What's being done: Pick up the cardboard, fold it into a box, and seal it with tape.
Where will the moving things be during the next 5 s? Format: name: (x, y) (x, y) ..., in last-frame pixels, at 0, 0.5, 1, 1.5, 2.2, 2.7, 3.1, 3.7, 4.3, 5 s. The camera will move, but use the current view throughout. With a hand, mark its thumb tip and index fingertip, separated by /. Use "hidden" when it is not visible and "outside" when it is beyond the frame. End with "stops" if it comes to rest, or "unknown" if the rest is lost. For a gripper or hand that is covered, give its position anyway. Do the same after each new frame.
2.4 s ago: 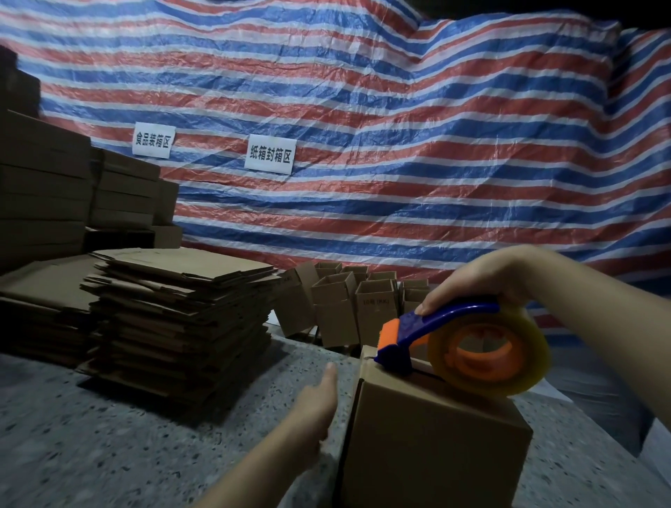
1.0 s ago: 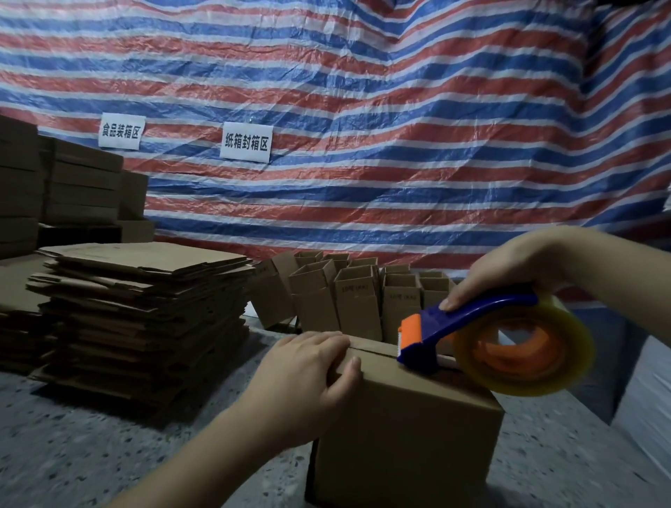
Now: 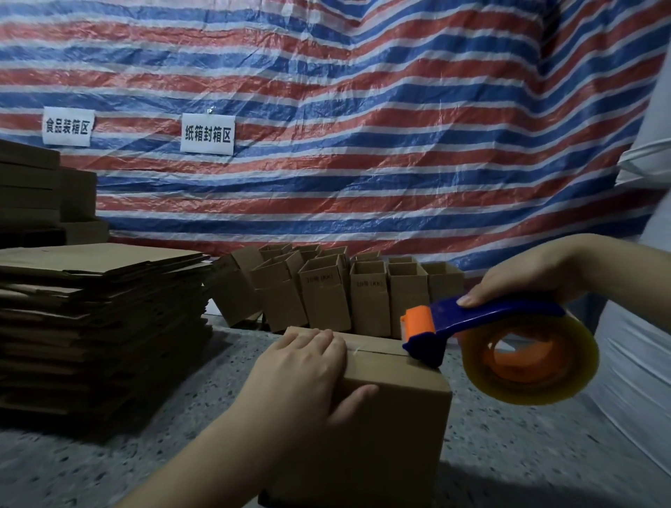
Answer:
blue and orange tape dispenser: (503, 346) (520, 352) (526, 359) (546, 362) (590, 371) (603, 386) (607, 384) (550, 392) (554, 409) (515, 438)
small brown cardboard box: (362, 419) (356, 414) (354, 413) (354, 412) (350, 412) (352, 415) (353, 415) (351, 423) stops
left hand: (375, 395)/(355, 332) (435, 398)/(392, 327) (437, 410)/(406, 324) (435, 412)/(409, 329) (457, 417)/(409, 346) (464, 415)/(445, 342) (466, 417)/(451, 348) (469, 413)/(448, 353) (466, 409)/(448, 353) (461, 406)/(445, 352)
right hand: (466, 319)/(469, 322) (437, 299)/(467, 320) (439, 292)/(476, 332) (478, 303)/(513, 347) (500, 326)/(532, 359) (519, 325)/(545, 368) (515, 340)/(556, 369) (466, 336)/(504, 336) (496, 364)/(550, 399) (463, 415)/(496, 430)

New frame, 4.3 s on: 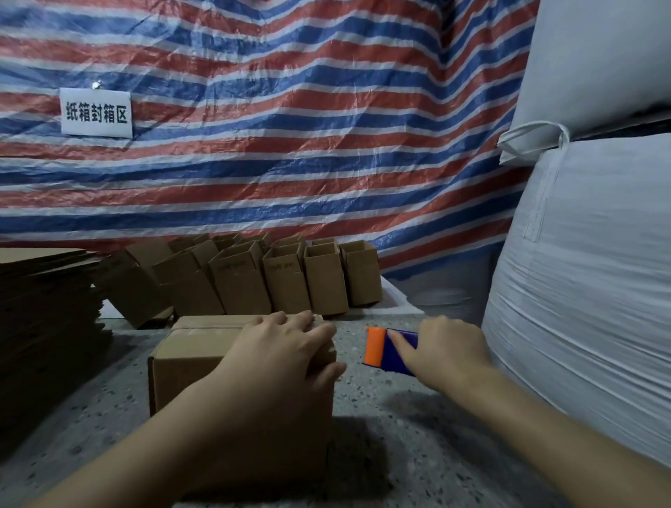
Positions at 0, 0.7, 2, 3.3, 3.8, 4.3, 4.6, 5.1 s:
blue and orange tape dispenser: (398, 351) (384, 382) (397, 394) stops
small brown cardboard box: (243, 403) (241, 404) (243, 400) (250, 404) (245, 385) (236, 339) (234, 365) (249, 355)
left hand: (345, 366)/(339, 320) (345, 365)/(337, 320) (344, 366)/(338, 324) (283, 271)/(266, 268) (199, 283)/(197, 349) (175, 269)/(190, 290) (177, 323)/(193, 335) (226, 351)/(194, 309)
right hand: (387, 325)/(428, 348) (364, 375)/(393, 383) (330, 331)/(308, 362) (339, 307)/(326, 345) (327, 283)/(290, 336) (286, 318)/(301, 312) (276, 384)/(314, 311) (277, 349)/(338, 312)

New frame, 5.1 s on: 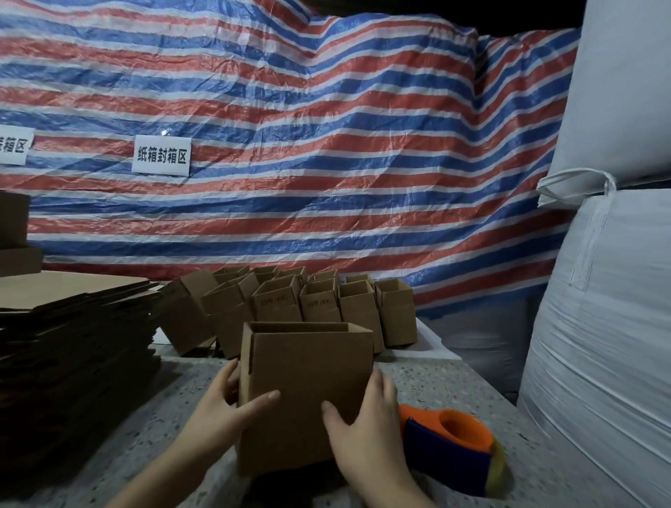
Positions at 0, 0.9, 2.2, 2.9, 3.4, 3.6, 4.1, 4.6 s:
small brown cardboard box: (304, 398) (422, 325) (401, 321) stops
left hand: (282, 391)/(247, 345) (412, 336)/(408, 325) (389, 336)/(385, 347) (349, 330)/(343, 351) (235, 454)/(244, 476) (215, 484)/outside (199, 481)/outside (80, 299)/(56, 259)
right hand: (324, 391)/(383, 357) (418, 328)/(430, 326) (404, 331)/(417, 328) (365, 310)/(371, 329) (332, 396)/(331, 436) (311, 446)/(310, 494) (285, 481)/outside (186, 294)/(196, 282)

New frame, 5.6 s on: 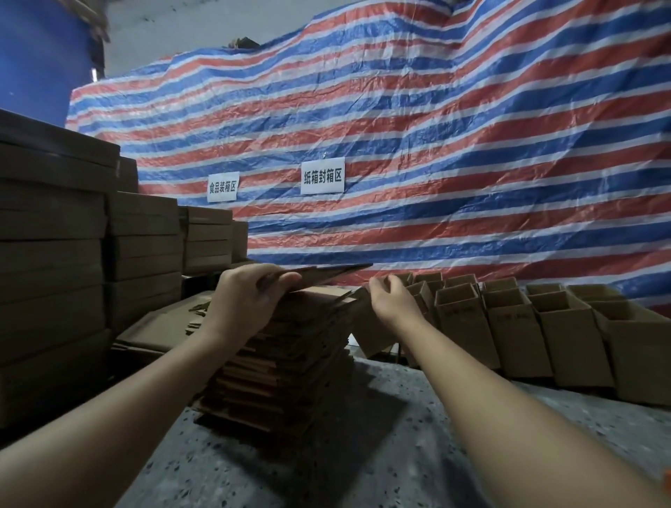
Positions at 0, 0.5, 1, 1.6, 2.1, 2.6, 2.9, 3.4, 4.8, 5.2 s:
small brown cardboard box: (304, 275) (334, 260) (467, 337) (515, 442) (518, 447) (519, 447) (518, 452) (520, 449) (554, 494) (577, 477)
left hand: (296, 275)/(289, 276) (277, 171)/(273, 221) (382, 227)/(374, 246) (430, 324)/(438, 343) unknown
right hand: (371, 274)/(387, 271) (425, 193)/(427, 214) (598, 236)/(570, 277) (645, 356)/(623, 399) (656, 363)/(620, 375) (632, 358)/(627, 370) (626, 362)/(631, 370) (631, 349)/(646, 358) outside/(630, 377) outside/(629, 355)

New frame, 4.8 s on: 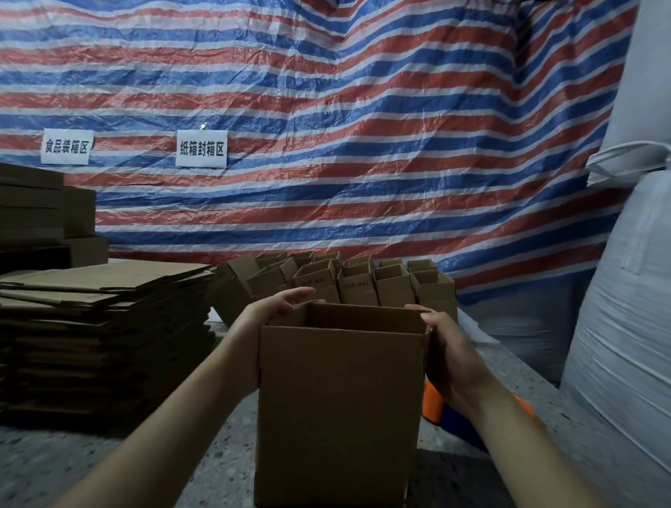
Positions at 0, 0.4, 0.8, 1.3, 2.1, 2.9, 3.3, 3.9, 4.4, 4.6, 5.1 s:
small brown cardboard box: (341, 406) (359, 391) (357, 396) (359, 398) (359, 400) (357, 403) (355, 405) (360, 407) (364, 409) stops
left hand: (296, 310)/(317, 294) (296, 299)/(309, 283) (304, 296)/(316, 299) (323, 312)/(311, 290) (321, 329)/(316, 307) unknown
right hand: (419, 311)/(395, 314) (420, 304)/(396, 299) (420, 303)/(384, 317) (423, 303)/(390, 311) (418, 325)/(390, 333) unknown

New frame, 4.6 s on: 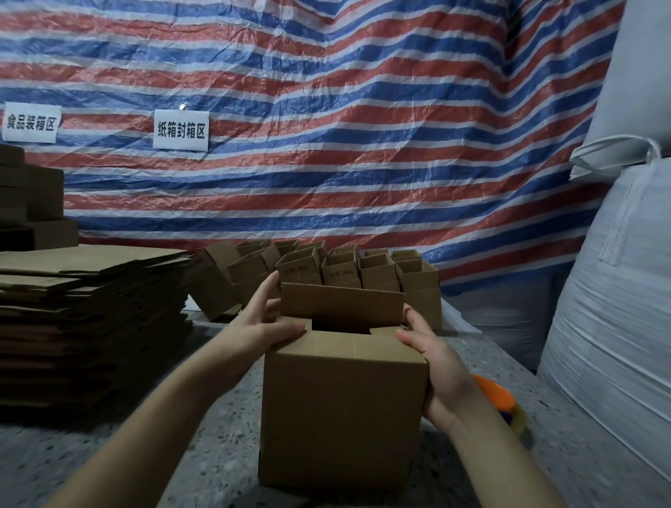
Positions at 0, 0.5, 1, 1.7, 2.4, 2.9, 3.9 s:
blue and orange tape dispenser: (497, 404) (497, 404) (497, 404) (497, 404) (497, 404) (457, 404) (386, 245)
left hand: (306, 322)/(285, 267) (304, 318)/(303, 322) (301, 317)/(301, 325) (345, 332)/(351, 305) (360, 340)/(354, 319) stops
right hand: (394, 329)/(397, 298) (395, 329)/(387, 324) (338, 300)/(343, 272) (342, 329)/(338, 306) (446, 362)/(458, 381) (434, 407)/(459, 410) (400, 192)/(383, 234)

